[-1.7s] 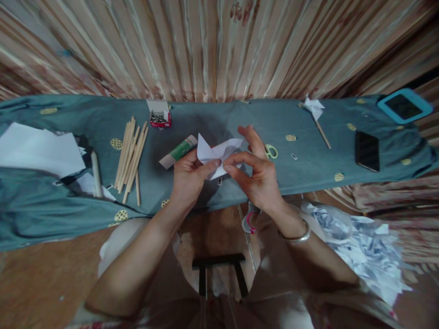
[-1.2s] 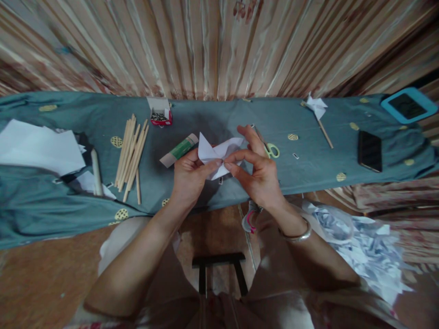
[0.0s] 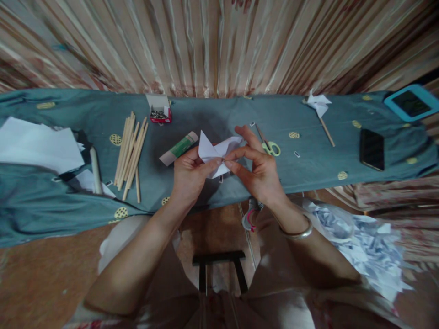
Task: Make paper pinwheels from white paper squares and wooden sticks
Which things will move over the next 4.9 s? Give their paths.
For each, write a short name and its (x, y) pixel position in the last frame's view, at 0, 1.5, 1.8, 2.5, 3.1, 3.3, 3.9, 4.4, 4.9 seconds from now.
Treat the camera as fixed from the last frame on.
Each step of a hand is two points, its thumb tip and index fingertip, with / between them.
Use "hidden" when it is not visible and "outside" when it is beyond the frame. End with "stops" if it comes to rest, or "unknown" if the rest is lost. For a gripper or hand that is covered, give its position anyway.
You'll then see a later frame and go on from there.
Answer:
white paper pinwheel: (220, 155) (217, 154) (213, 152) (213, 149) (214, 149) (215, 149) stops
left hand: (228, 158)/(218, 149) (222, 159)/(217, 150) (221, 158)/(215, 150) stops
right hand: (225, 162)/(225, 161) (221, 160)/(222, 160) (219, 159)/(220, 158) (217, 155)/(229, 131) (216, 152)/(227, 132) (216, 152)/(226, 132) (218, 152)/(226, 132) (217, 151)/(226, 131) (216, 152)/(225, 134)

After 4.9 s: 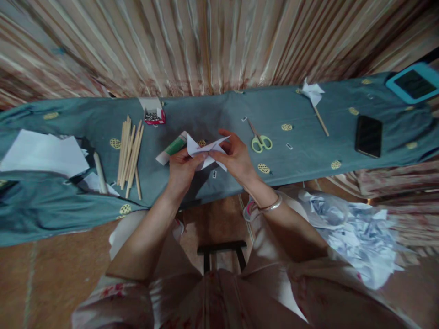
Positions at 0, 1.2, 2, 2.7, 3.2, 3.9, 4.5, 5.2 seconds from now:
right hand: (206, 151)/(215, 132) (206, 151)/(213, 136) (206, 152)/(213, 138) (206, 149)/(213, 137) (204, 150)/(210, 139) (204, 151)/(210, 141) stops

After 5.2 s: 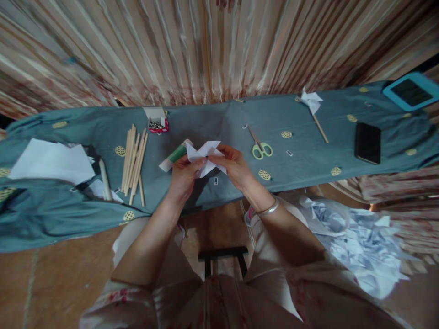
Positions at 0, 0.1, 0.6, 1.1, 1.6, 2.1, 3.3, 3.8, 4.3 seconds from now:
white paper pinwheel: (206, 156) (205, 157) (204, 156) (209, 156) (209, 156) (209, 157) (216, 171) (223, 208) (218, 206)
wooden stick: hidden hidden hidden hidden hidden (132, 158) (180, 172) (213, 208) (216, 205)
left hand: (208, 161)/(204, 157) (209, 161)/(204, 157) (208, 160)/(203, 156) (193, 155)/(192, 153) (138, 157)/(140, 154) (140, 161)/(139, 157) (181, 179)/(181, 175) (218, 212)/(215, 209) (222, 209)/(219, 209)
right hand: (207, 156)/(211, 151) (205, 158)/(211, 152) (205, 157)/(210, 150) (209, 156)/(215, 150) (209, 156)/(215, 149) (208, 156)/(214, 150) (217, 173)/(218, 163) (225, 207)/(225, 203) (223, 202)/(220, 204)

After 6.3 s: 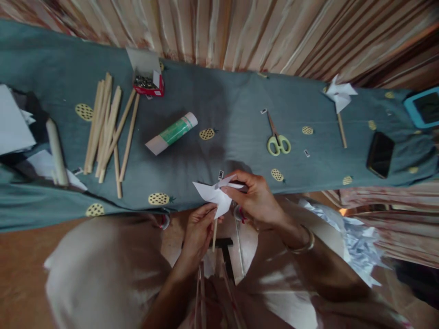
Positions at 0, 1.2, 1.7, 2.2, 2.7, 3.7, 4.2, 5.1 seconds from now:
white paper pinwheel: (219, 194) (218, 184) (218, 185) (218, 184) (218, 183) (225, 155) (210, 96) (232, 81)
wooden stick: hidden (218, 233) (219, 235) (221, 231) (223, 231) (225, 218) (214, 162) (221, 147)
metal thumbtack: hidden hidden hidden hidden hidden (225, 155) (210, 96) (232, 81)
right hand: (221, 188)/(220, 187) (218, 185)/(221, 181) (219, 185)/(218, 181) (214, 186)/(220, 182) (214, 187)/(220, 179) (278, 113)/(251, 131) (215, 174)/(220, 177) (245, 137)/(241, 147)

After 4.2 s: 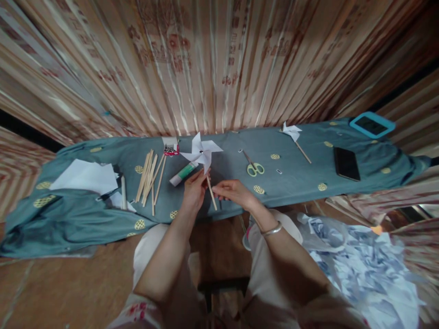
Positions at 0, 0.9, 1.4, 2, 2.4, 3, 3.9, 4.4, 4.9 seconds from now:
white paper pinwheel: (202, 152) (210, 144) (225, 150) (223, 149) (221, 147) (221, 147) (220, 147) (229, 151) (227, 150)
wooden stick: (209, 184) (212, 175) (220, 180) (218, 178) (217, 176) (217, 176) (216, 176) (221, 181) (220, 179)
metal thumbtack: (202, 152) (210, 144) (225, 150) (223, 149) (221, 147) (221, 148) (220, 147) (229, 151) (227, 150)
left hand: (211, 171)/(208, 169) (216, 171)/(213, 170) (225, 177)/(221, 176) (223, 175)/(219, 174) (223, 174)/(218, 173) (223, 175)/(218, 174) (222, 174)/(217, 173) (227, 178)/(222, 177) (225, 177)/(221, 176)
right hand: (208, 188)/(214, 193) (222, 167)/(225, 173) (240, 149)/(240, 153) (234, 153)/(237, 159) (229, 157)/(233, 163) (221, 160)/(227, 168) (242, 149)/(242, 159) (242, 150)/(241, 155) (237, 153)/(238, 158)

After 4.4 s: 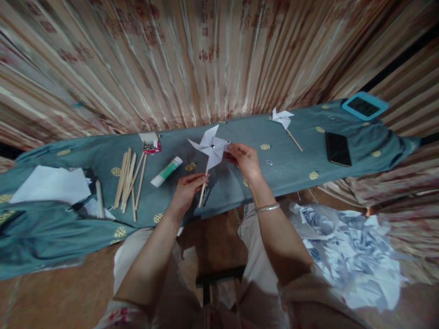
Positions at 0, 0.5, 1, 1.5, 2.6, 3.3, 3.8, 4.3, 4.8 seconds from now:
right hand: (226, 144)/(226, 149) (221, 148)/(224, 153) (211, 155)/(218, 160) (206, 157)/(214, 166) (211, 155)/(217, 166) (239, 144)/(238, 150) (233, 150)/(235, 154) (230, 152)/(233, 156) (226, 154)/(229, 158)

